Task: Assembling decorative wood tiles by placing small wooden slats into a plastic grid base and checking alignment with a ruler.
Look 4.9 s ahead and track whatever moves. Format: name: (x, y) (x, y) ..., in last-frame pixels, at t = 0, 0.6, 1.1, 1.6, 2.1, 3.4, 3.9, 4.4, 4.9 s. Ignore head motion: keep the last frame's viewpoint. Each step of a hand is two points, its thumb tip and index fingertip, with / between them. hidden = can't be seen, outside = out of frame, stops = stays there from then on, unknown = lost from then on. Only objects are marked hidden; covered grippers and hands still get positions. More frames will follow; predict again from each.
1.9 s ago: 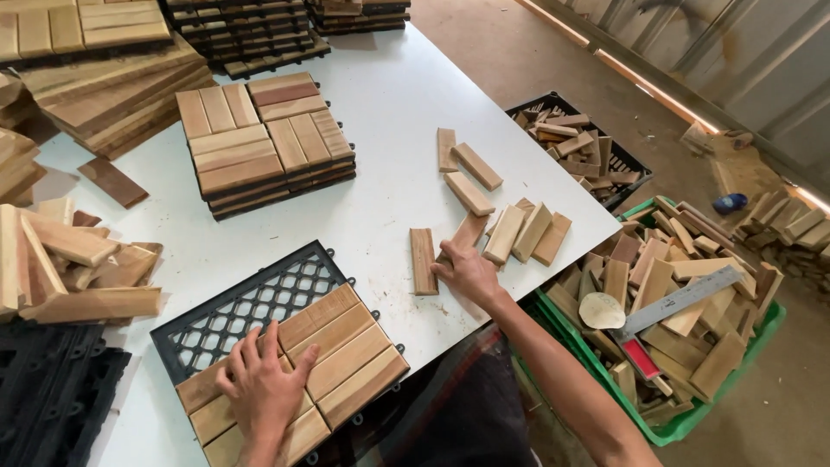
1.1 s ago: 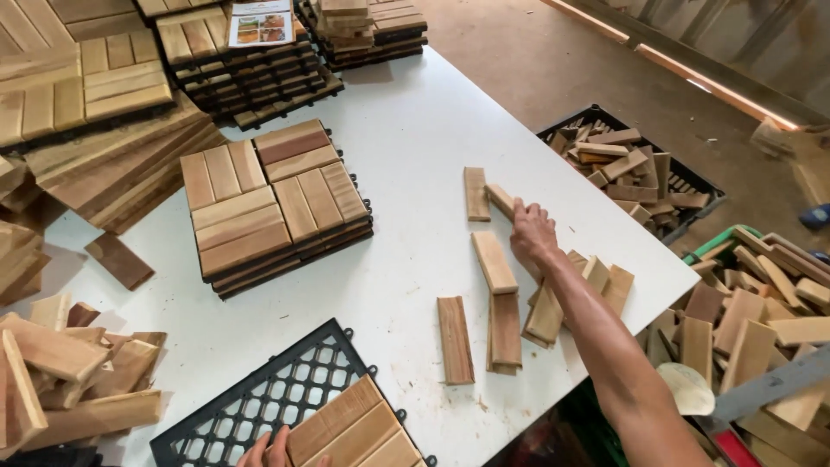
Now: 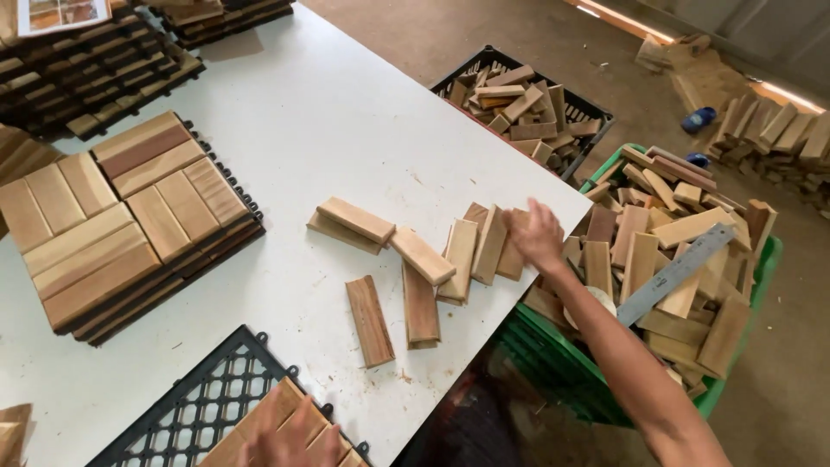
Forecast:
reddish wooden slat: (420, 306) (380, 317) (381, 356) stops
pale wooden slat: (458, 258) (401, 309) (377, 398) (306, 454) (248, 389) (215, 430) (223, 422) stops
pale wooden slat: (489, 244) (421, 295) (401, 308) (401, 308) (401, 308) (270, 412) (214, 372) (216, 380) (215, 380)
golden brown wooden slat: (514, 253) (435, 309) (443, 314) stops
streaked reddish wooden slat: (370, 320) (361, 350) (356, 365) stops
left hand: (335, 426)/(309, 398) (422, 362)/(387, 333) (364, 466)/(354, 438) outside (196, 452)/(200, 439) outside (177, 422)/(145, 415) (168, 439)/(170, 425) (179, 444)/(187, 432)
right hand: (497, 213)/(517, 200) (414, 312)/(423, 264) (384, 368)/(376, 350) (337, 435)/(331, 410) (267, 386)/(271, 351) (297, 453)/(258, 409) (246, 377)/(219, 338) (248, 384)/(237, 363) (268, 387)/(259, 344)

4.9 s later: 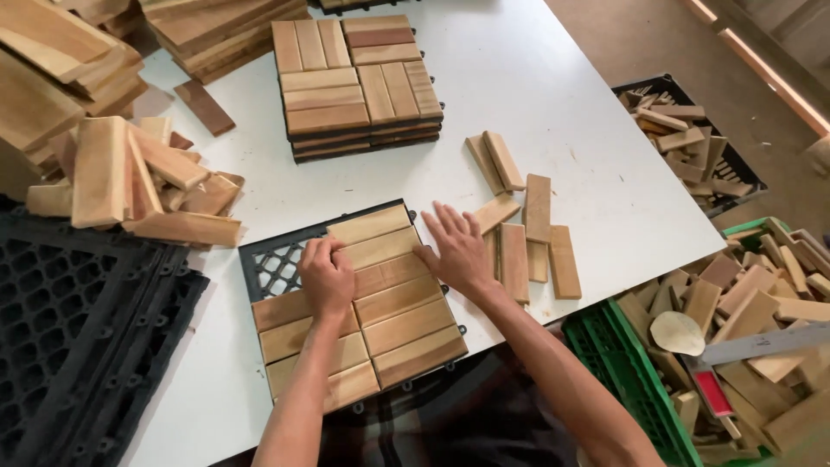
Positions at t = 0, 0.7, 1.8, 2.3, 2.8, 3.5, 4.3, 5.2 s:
light wooden slat: (493, 213) (391, 270) (272, 280) (271, 285) (269, 305) stops
reddish wooden slat: (514, 262) (514, 262) (514, 262) (514, 262) (514, 269) (380, 297) (257, 250) (262, 254)
left hand: (334, 255)/(342, 249) (351, 253)/(353, 241) (251, 294)/(243, 282) (247, 297)/(248, 289) (249, 303)/(255, 311) (267, 304)/(266, 303) (243, 274)/(235, 260) (260, 275)/(254, 261)
right hand: (414, 247)/(421, 213) (413, 290)/(401, 275) (312, 300)/(310, 266) (318, 300)/(314, 271) (502, 277)/(545, 249) (396, 310)/(403, 276) (312, 247)/(298, 211) (325, 245)/(328, 224)

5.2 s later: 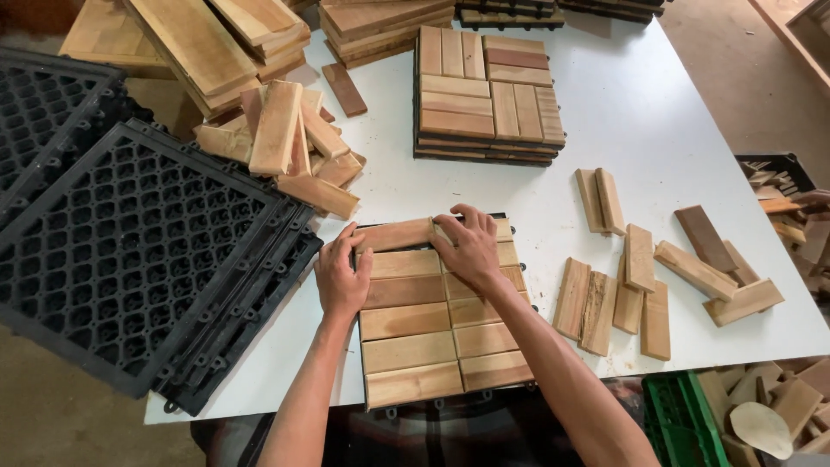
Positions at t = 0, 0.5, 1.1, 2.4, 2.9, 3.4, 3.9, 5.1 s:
reddish wooden slat: (394, 235) (394, 244) (388, 276) stops
bunch of wooden slats: (296, 140) (296, 140) (296, 140) (350, 154) (371, 171) (387, 205) (378, 202) (388, 212)
left hand: (369, 253)/(364, 239) (359, 254)/(368, 249) (329, 246)/(330, 233) (354, 152)/(324, 130) (382, 164)/(351, 156) (395, 201)/(374, 173) (344, 256)/(316, 240) (356, 201)/(337, 217)
right hand: (431, 240)/(437, 221) (428, 237)/(426, 230) (375, 205)/(396, 189) (352, 136)/(363, 156) (384, 154)/(367, 174) (388, 172)/(375, 191) (398, 159)/(367, 182) (405, 167)/(381, 197)

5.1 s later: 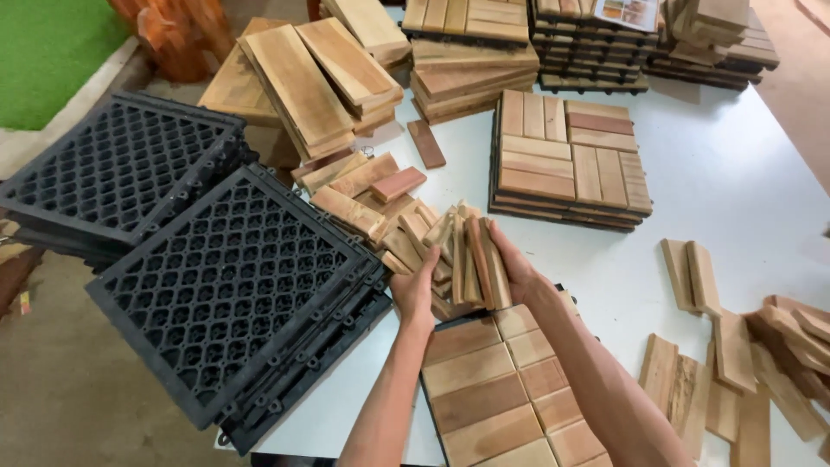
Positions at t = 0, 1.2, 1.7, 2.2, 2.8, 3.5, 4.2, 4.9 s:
bunch of wooden slats: (464, 262) outside outside outside outside outside outside hidden
left hand: (439, 250)/(415, 262) outside/(638, 419) outside outside outside outside outside (491, 458)/(491, 425)
right hand: (491, 222)/(461, 248) outside outside outside outside outside outside outside

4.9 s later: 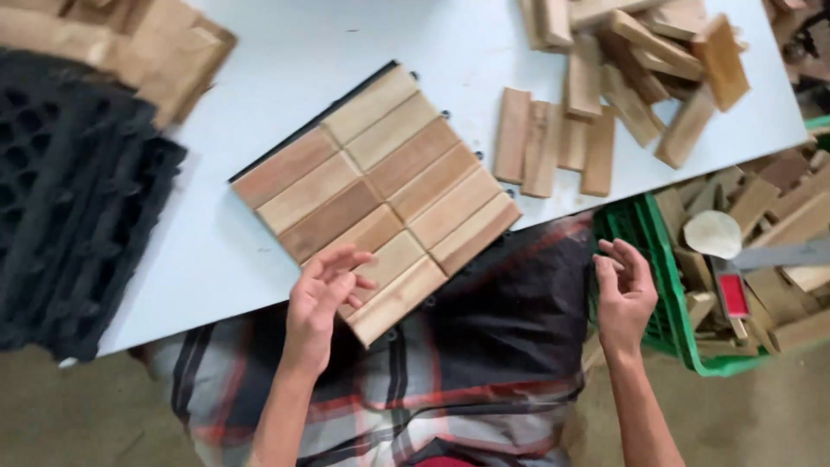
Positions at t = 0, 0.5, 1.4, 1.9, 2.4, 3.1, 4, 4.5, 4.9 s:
bunch of wooden slats: hidden (100, 31) (114, 25) (193, 25) (145, 19) (170, 31) (187, 23) (206, 25) (188, 9)
left hand: (350, 276)/(353, 247) (257, 192)/(240, 175) (243, 125)/(233, 106) (141, 5)/outside outside/(16, 2) outside/(71, 4) outside/(115, 28) outside/(104, 20) outside/(113, 14)
right hand: (601, 261)/(616, 241) (265, 157)/(261, 118) (225, 100)/(249, 53) (258, 82)/(272, 37) (154, 38)/(212, 33) (192, 22)/(229, 54) (164, 52)/(184, 14) outside outside

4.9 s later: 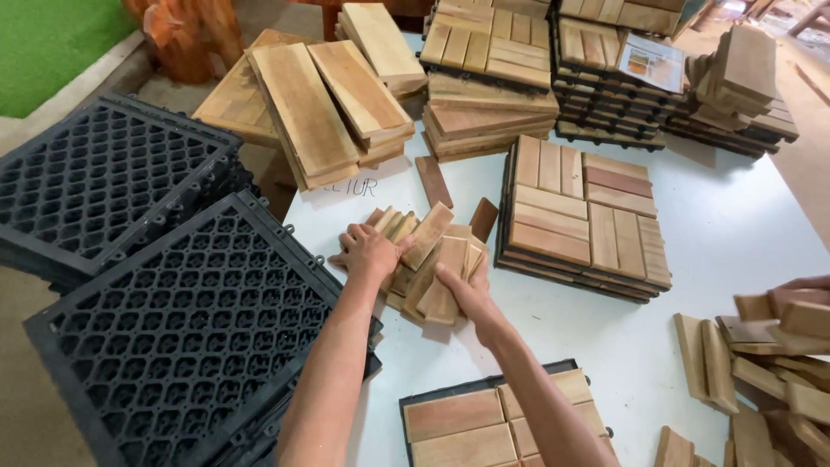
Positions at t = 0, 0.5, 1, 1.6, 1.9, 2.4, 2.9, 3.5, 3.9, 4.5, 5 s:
bunch of wooden slats: (428, 262) (446, 289) (454, 311) (562, 442) outside outside outside outside hidden hidden hidden
dark red-brown wooden slat: (482, 219) (482, 219) (482, 219) (482, 219) (482, 219) (482, 219) (482, 219) (482, 219) (482, 219) (449, 295) (424, 180)
left hand: (415, 234)/(360, 230) (464, 269)/(415, 261) (462, 291)/(417, 290) (575, 456)/(517, 383) outside outside outside outside outside (408, 407)/(405, 400) (408, 396)/(401, 403)
right hand: (422, 254)/(479, 243) (466, 298)/(472, 283) (494, 317)/(465, 313) outside/(583, 426) outside outside outside outside outside (453, 314)/(466, 291) (418, 205)/(431, 184)

